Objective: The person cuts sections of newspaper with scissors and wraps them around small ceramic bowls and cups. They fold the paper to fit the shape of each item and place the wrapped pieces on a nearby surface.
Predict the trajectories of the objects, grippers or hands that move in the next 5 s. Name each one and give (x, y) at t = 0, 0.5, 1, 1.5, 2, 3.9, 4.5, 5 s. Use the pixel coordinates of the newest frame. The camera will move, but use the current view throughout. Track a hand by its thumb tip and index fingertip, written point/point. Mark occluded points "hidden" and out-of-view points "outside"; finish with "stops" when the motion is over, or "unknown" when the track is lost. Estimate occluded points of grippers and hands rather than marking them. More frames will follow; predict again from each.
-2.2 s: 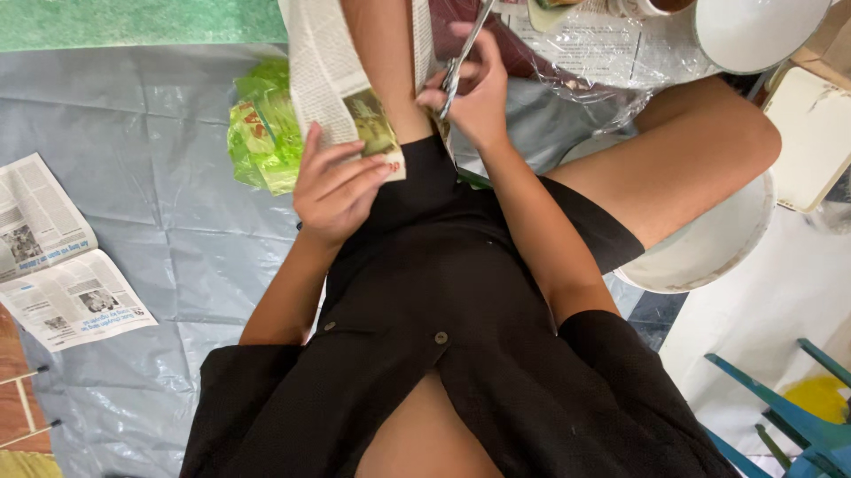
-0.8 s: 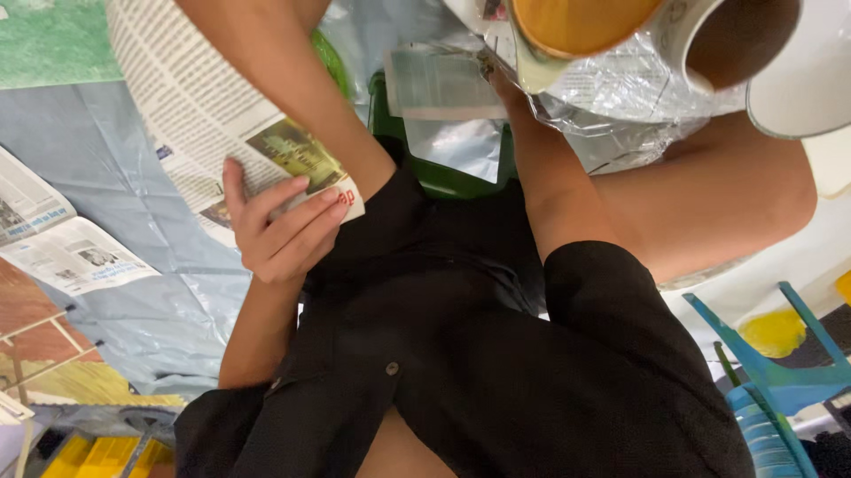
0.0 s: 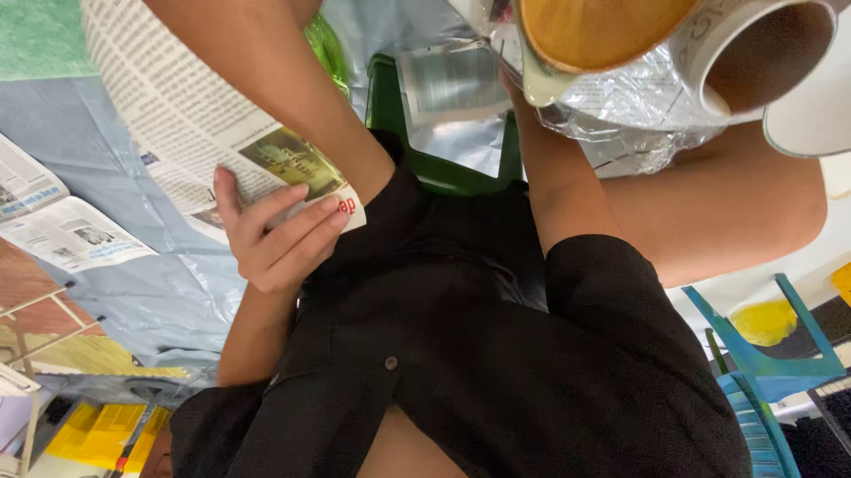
newspaper sheet with blue banner: (213, 119) (326, 116) (396, 135) (344, 150) (386, 153) (253, 192) (230, 146) (273, 131)
narrow newspaper strip: (449, 80) (451, 307) stops
left hand: (343, 212)/(341, 217) (416, 235)/(423, 231) (387, 247)/(367, 231) (244, 156)/(244, 134) (275, 137)/(269, 114) (296, 158)/(265, 125) (298, 149)/(219, 116) (319, 143)/(262, 118)
right hand: (496, 42)/(493, 38) (454, 69)/(458, 78) (476, 148)/(472, 120) (465, 154)/(464, 127) (507, 137)/(523, 108) unknown

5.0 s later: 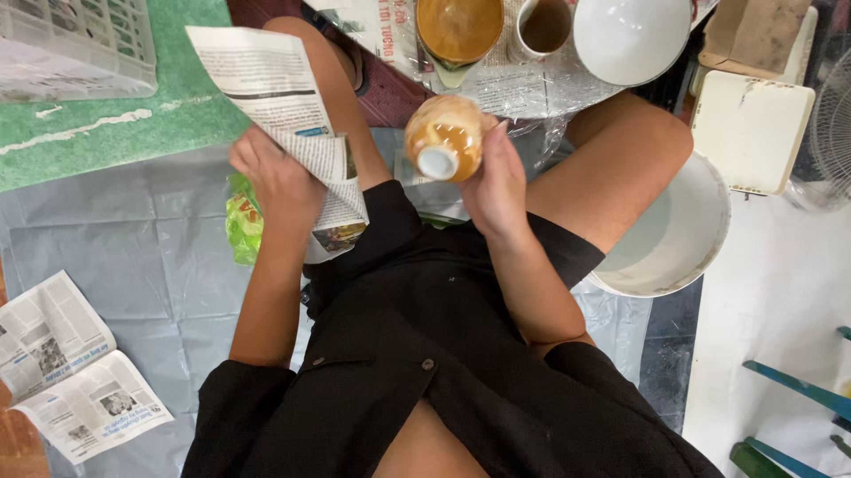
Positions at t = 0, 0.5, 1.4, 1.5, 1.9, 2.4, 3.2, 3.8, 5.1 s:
newspaper sheet with blue banner: (293, 133) (318, 145) (306, 154) (316, 154) (316, 155) (315, 177) (294, 171) (297, 182) (330, 182)
small orange-glazed ceramic cup: (445, 139) (496, 116) (449, 139) (450, 135) (438, 144) (378, 130) (334, 167) (432, 110) (354, 158)
left hand: (320, 141)/(286, 122) (327, 145)/(267, 103) (331, 159)/(300, 107) (355, 169)/(311, 109) (283, 111)/(238, 77) (368, 192)/(328, 120) (297, 137)/(233, 97) (359, 189)/(334, 117) (382, 238)/(396, 226)
right hand: (505, 127)/(465, 109) (539, 119)/(513, 93) (474, 147)/(461, 138) (474, 145)/(461, 134) (456, 156)/(446, 147) (366, 177)/(377, 156) (339, 211)/(346, 192) (411, 155)/(424, 139) (364, 199)/(364, 184)

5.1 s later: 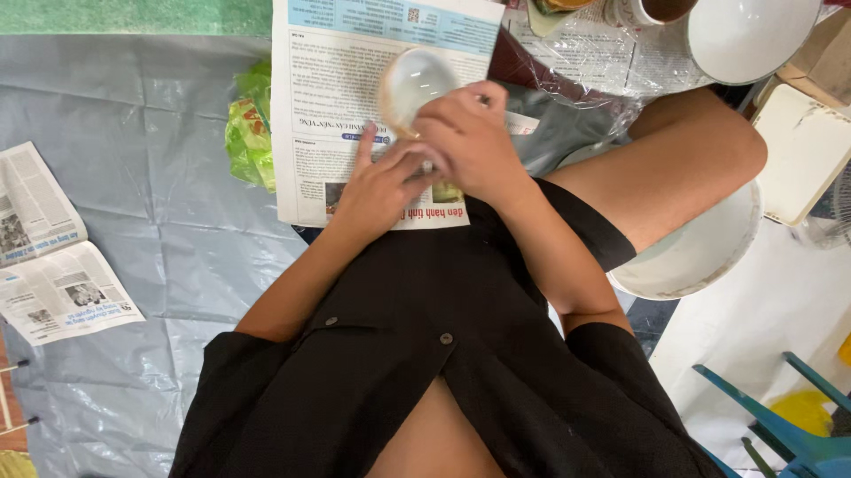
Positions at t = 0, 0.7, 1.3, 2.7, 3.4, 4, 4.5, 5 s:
newspaper sheet with blue banner: (372, 113) (380, 121) (400, 130) (399, 129) (365, 168) (393, 169) (366, 164) (366, 163)
small orange-glazed ceramic cup: (418, 92) (388, 126) hidden (383, 138) (355, 139) hidden hidden hidden
left hand: (417, 189)/(434, 178) (281, 51)/(254, 17) (350, 143)/(357, 129) (370, 110)/(362, 71) (356, 125)/(374, 75) (373, 111)/(390, 97) (358, 127)/(376, 96) (369, 129)/(382, 93)
right hand: (416, 143)/(422, 126) (400, 163)/(394, 160) (391, 157)/(381, 149) (441, 78)/(434, 46) (391, 180)/(366, 131) (442, 172)/(445, 164) (379, 220)/(373, 154) (383, 217)/(381, 146)

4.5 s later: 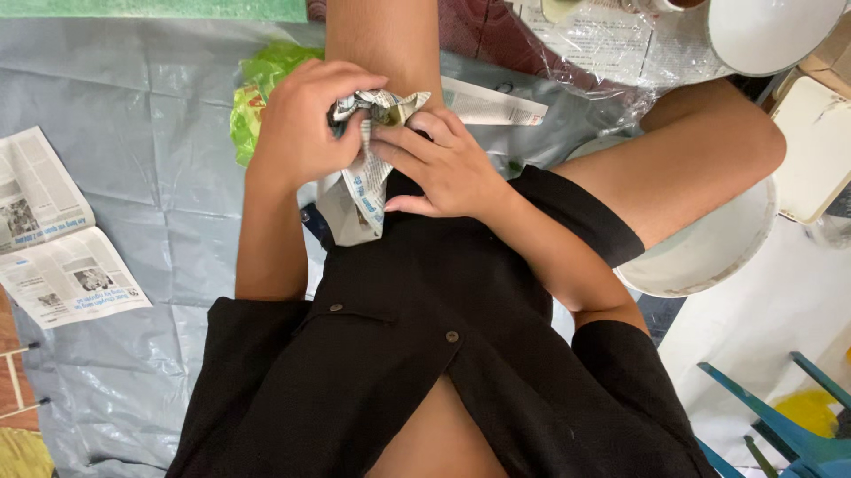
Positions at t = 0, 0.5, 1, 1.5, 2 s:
newspaper sheet with blue banner: (370, 153) (369, 152) (371, 151) (382, 104) (384, 100)
left hand: (362, 114)/(380, 82) (373, 116)/(386, 79) (371, 106)/(385, 73) (370, 126)/(369, 68) (381, 148)/(373, 141)
right hand: (382, 211)/(377, 143) (386, 208)/(385, 134) (380, 200)/(370, 186) (386, 112)/(419, 45) (405, 112)/(402, 56)

